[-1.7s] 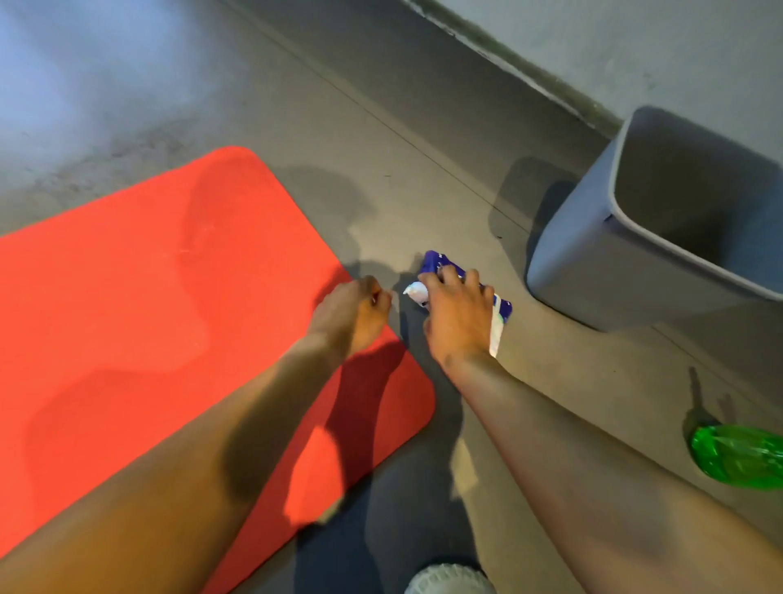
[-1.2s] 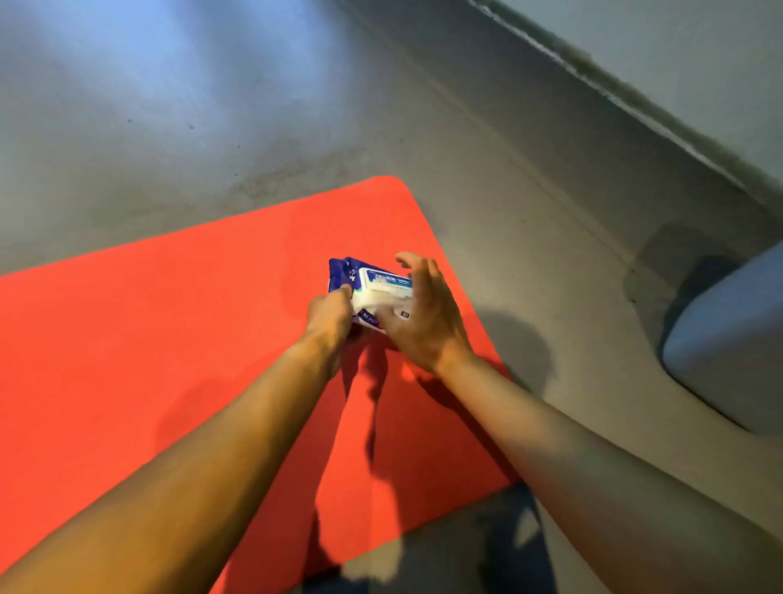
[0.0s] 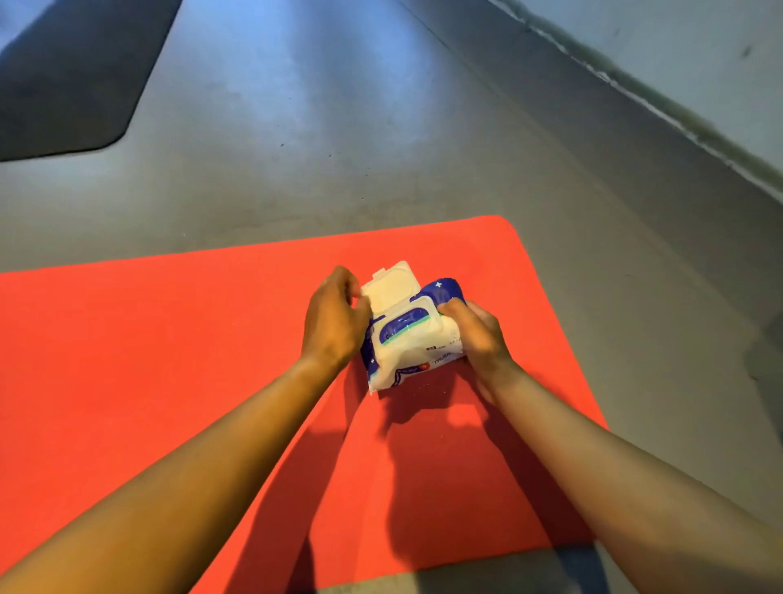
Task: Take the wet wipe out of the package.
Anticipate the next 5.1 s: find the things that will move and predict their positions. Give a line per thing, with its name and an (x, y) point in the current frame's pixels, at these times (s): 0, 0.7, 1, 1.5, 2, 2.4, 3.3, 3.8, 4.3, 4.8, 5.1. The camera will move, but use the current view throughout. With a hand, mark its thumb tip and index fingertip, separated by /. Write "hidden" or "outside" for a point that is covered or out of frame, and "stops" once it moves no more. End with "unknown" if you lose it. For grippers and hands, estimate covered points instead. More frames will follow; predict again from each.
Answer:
white wet wipe: hidden hidden hidden hidden hidden hidden (393, 310) (386, 311) (353, 242) (353, 366) (344, 360)
left hand: (361, 299)/(355, 295) (399, 318)/(388, 331) (377, 322)/(382, 333) (396, 319)/(402, 321) (373, 326)/(391, 308) (380, 331)/(395, 315) (377, 322)/(385, 303) (364, 292)/(371, 284) (312, 240)/(316, 224) (385, 329)/(393, 336) (380, 304)/(355, 299)
right hand: (442, 311)/(437, 313) (436, 322)/(440, 313) (434, 325)/(436, 314) (423, 320)/(437, 304) (431, 329)/(435, 319) (429, 330)/(433, 322) (431, 330)/(428, 328) (432, 316)/(438, 320) (418, 317)/(437, 323) (418, 318)/(433, 318) (424, 325)/(436, 323)

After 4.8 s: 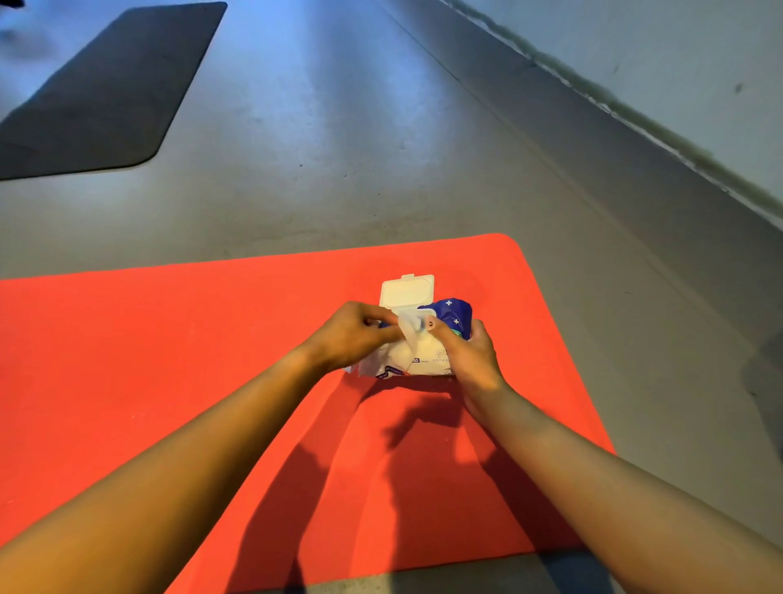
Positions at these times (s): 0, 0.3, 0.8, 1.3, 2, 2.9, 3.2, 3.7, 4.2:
blue and white wet wipe package: (420, 340) (420, 344) (436, 344) (591, 354) (678, 419) (687, 431) stops
white wet wipe: (363, 364) (356, 359) (377, 368) (468, 345) (569, 382) (479, 330) (480, 346) (499, 346) (493, 361)
left hand: (394, 330)/(401, 337) (390, 307)/(367, 303) (414, 309)/(421, 336) (490, 336)/(489, 318) (584, 363)/(580, 352) (488, 340)/(476, 325) (462, 331)/(469, 337) (456, 330)/(472, 342) (447, 334)/(455, 347)
right hand: (425, 321)/(439, 323) (431, 328)/(442, 328) (450, 325)/(456, 325) (616, 341)/(624, 350) (720, 426)/(760, 465) (485, 339)/(491, 337) (507, 355)/(502, 357) (532, 339)/(529, 341) (527, 361)/(529, 363)

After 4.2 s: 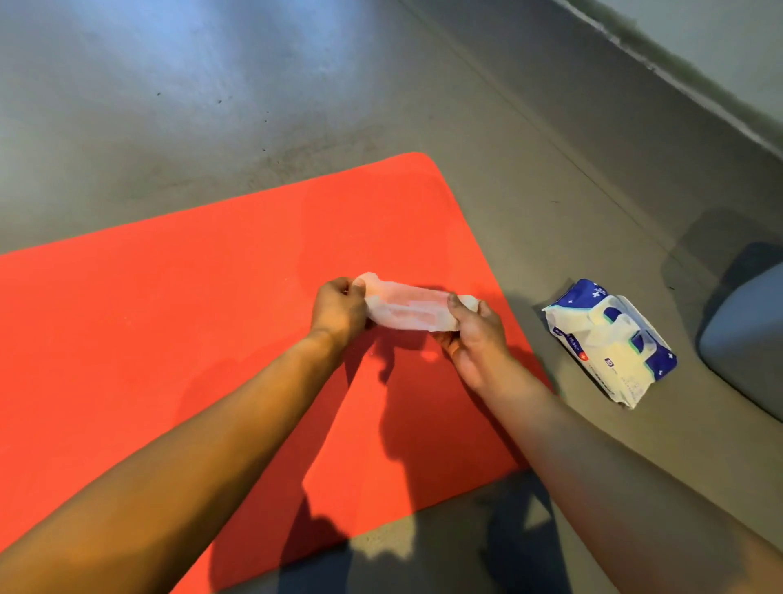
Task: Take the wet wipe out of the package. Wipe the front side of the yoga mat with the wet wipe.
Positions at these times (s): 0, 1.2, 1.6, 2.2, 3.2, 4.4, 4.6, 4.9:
white wet wipe: (411, 306) (429, 341) (455, 277) (456, 283) (432, 325) (453, 305) (434, 330) (435, 327)
red yoga mat: (232, 349) (232, 349) (232, 349) (232, 349) (226, 373) (211, 331) stops
left hand: (357, 284)/(367, 298) (392, 353)/(398, 321) (385, 358)/(398, 319) (399, 356)/(398, 322) (431, 507)/(420, 443) (381, 415)/(372, 388) stops
right hand: (446, 300)/(449, 301) (431, 370)/(418, 339) (443, 296)/(452, 273) (446, 310)/(454, 288) (456, 363)/(427, 328) (467, 333)/(452, 316) (452, 368)/(433, 338) (456, 351)/(441, 331)

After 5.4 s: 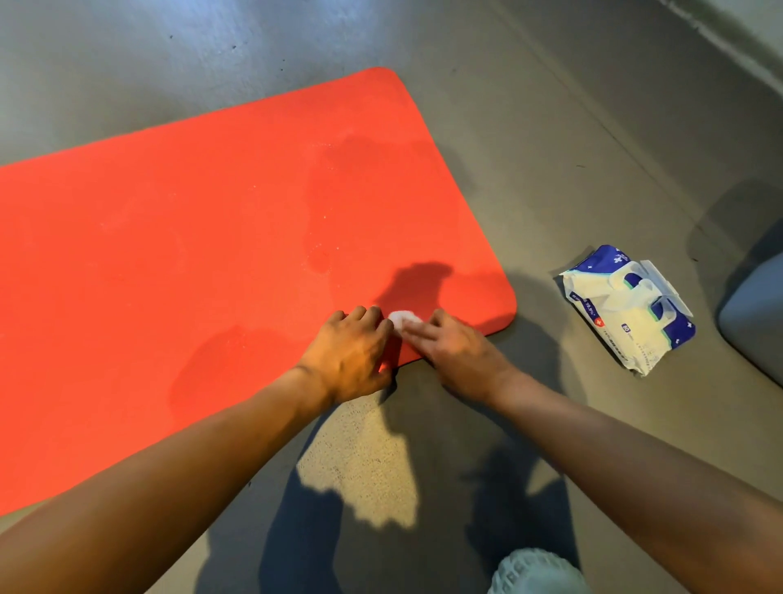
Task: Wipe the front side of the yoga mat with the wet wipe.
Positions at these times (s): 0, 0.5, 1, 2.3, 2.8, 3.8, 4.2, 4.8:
white wet wipe: (405, 321) (438, 314) (420, 324) (424, 251) (424, 268) (405, 294) (440, 245) (423, 228)
left hand: (389, 370)/(376, 343) (388, 367)/(389, 347) (385, 384)/(383, 367) (377, 333)/(371, 326) (373, 314)/(375, 275) (377, 361)/(367, 348) (372, 355)/(365, 348) (366, 327)/(363, 328)
right hand: (437, 348)/(398, 328) (470, 341)/(436, 312) (451, 357)/(416, 333) (444, 281)/(431, 265) (443, 308)/(433, 281) (417, 334)/(400, 299) (435, 278)/(436, 248) (412, 260)/(419, 234)

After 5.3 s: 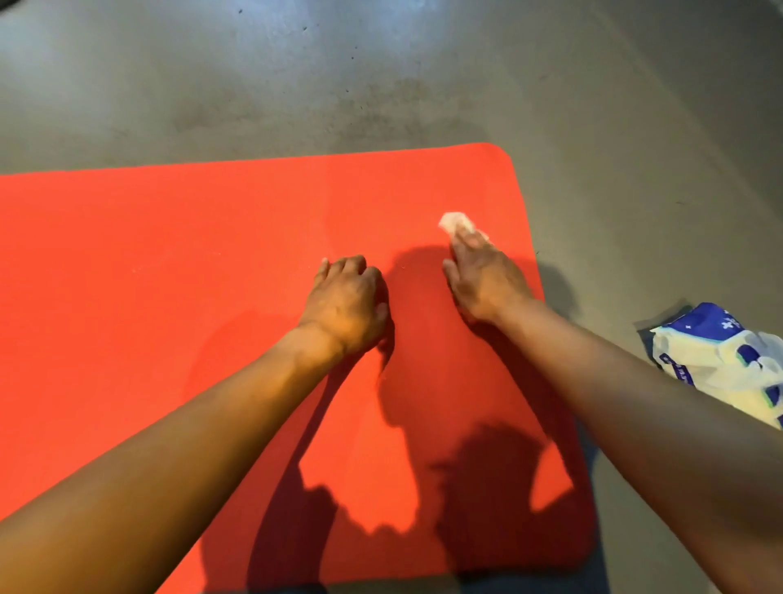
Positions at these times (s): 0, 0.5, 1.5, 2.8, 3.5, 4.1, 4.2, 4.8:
white wet wipe: (459, 225) (418, 219) (416, 283) (385, 297) (379, 339) (358, 376) (370, 361) (355, 398)
left hand: (382, 306)/(378, 296) (352, 296)/(357, 280) (388, 267)/(377, 253) (353, 320)/(352, 281) (357, 332)/(352, 286) (333, 367)/(336, 346) (329, 374)/(333, 352) (313, 374)/(321, 355)
right hand: (446, 259)/(453, 228) (428, 264)/(412, 237) (434, 275)/(431, 272) (396, 342)/(380, 304) (409, 376)/(375, 345) (396, 418)/(364, 386) (412, 384)/(383, 348) (402, 421)/(373, 390)

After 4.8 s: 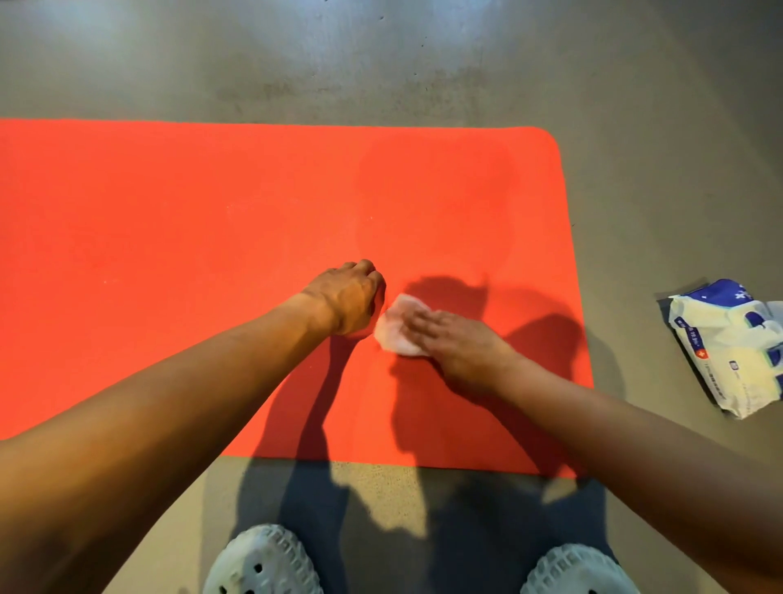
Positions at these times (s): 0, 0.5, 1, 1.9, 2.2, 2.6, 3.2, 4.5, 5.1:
white wet wipe: (403, 325) (381, 344) (384, 337) (448, 281) (398, 339) (435, 269) (471, 254) (472, 241) (464, 188)
left hand: (371, 299)/(377, 288) (368, 307)/(369, 294) (360, 319)/(359, 297) (383, 316)/(386, 286) (385, 311)/(389, 286) (386, 308)/(385, 287) (404, 285)/(400, 275) (434, 300)/(415, 302) (435, 260)/(426, 233)
right hand: (442, 344)/(417, 322) (409, 376)/(393, 360) (412, 377)/(391, 352) (464, 315)/(456, 283) (417, 367)/(401, 340) (436, 309)/(432, 285) (472, 294)/(470, 270) (474, 270)/(469, 250) (460, 211)/(458, 196)

